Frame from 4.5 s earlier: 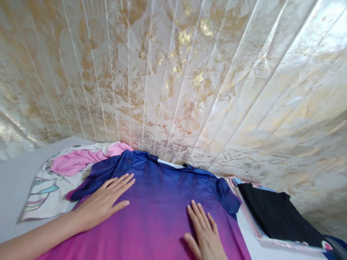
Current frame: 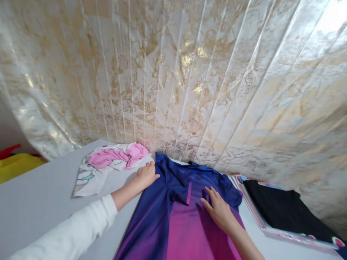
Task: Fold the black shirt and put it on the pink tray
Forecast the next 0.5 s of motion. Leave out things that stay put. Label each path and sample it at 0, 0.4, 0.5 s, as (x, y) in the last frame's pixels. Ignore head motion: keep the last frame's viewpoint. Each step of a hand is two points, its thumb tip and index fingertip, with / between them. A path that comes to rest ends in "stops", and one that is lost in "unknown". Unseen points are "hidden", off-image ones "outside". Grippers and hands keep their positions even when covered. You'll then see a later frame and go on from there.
blue and magenta gradient T-shirt: (182, 224) (179, 212) (179, 211)
left hand: (159, 172)/(157, 166) (162, 162)/(160, 157) (162, 159)/(160, 155)
right hand: (203, 198)/(204, 187) (195, 178)/(198, 170) (195, 175)/(198, 169)

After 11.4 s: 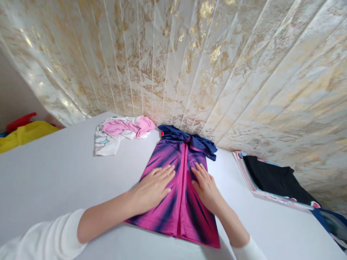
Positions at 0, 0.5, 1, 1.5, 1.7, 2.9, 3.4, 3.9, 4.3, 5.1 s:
blue and magenta gradient T-shirt: (180, 179) (180, 179) (180, 179) (180, 179) (179, 180) hidden hidden (179, 183) (181, 172) (183, 166)
left hand: (170, 187)/(177, 172) (170, 217)/(178, 194) (176, 228)/(189, 205) (179, 255)/(193, 221) (175, 248)/(192, 232) unknown
right hand: (193, 180)/(189, 169) (178, 209)/(180, 190) (197, 204)/(195, 186) (189, 208)/(192, 187) (194, 206)/(196, 186) unknown

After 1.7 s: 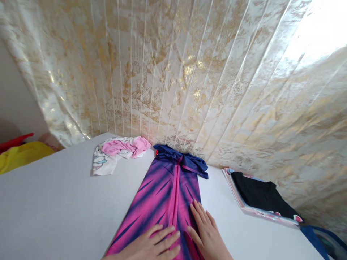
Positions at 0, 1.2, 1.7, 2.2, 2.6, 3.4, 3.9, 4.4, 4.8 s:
blue and magenta gradient T-shirt: (172, 196) hidden hidden (173, 204) (175, 191) (176, 184) (175, 186) (175, 191) (177, 185)

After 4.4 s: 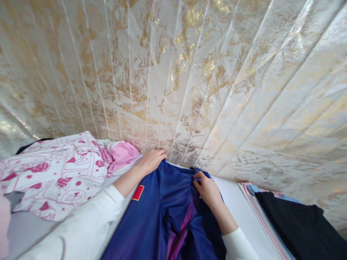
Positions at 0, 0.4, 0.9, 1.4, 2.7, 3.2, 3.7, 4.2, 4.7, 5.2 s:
blue and magenta gradient T-shirt: (173, 231) (175, 230) (189, 231) (190, 226) hidden hidden outside (173, 227) stops
left hand: (162, 159)/(166, 160) (171, 172)/(176, 171) (171, 228)/(177, 220) (182, 243)/(185, 239) unknown
right hand: (196, 181)/(194, 179) (206, 217)/(189, 204) (257, 237)/(238, 238) (201, 188)/(198, 183) unknown

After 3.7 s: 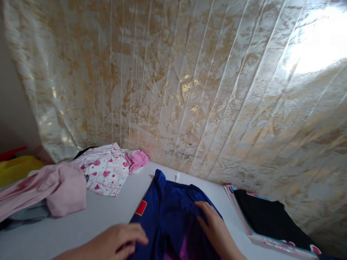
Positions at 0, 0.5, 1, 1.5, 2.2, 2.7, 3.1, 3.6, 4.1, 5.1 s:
blue and magenta gradient T-shirt: (176, 235) (173, 211) (172, 211) (173, 209) (174, 215) (172, 229) (175, 232) (176, 225) (173, 239) (170, 259)
right hand: (198, 218)/(191, 206) (186, 175)/(185, 178) (187, 177)/(187, 178) (190, 198)/(191, 198) (198, 206)/(194, 204) (193, 201)/(193, 202) (194, 204)/(192, 202) (190, 210)/(183, 204) (181, 229)/(173, 225) (178, 228)/(175, 230)

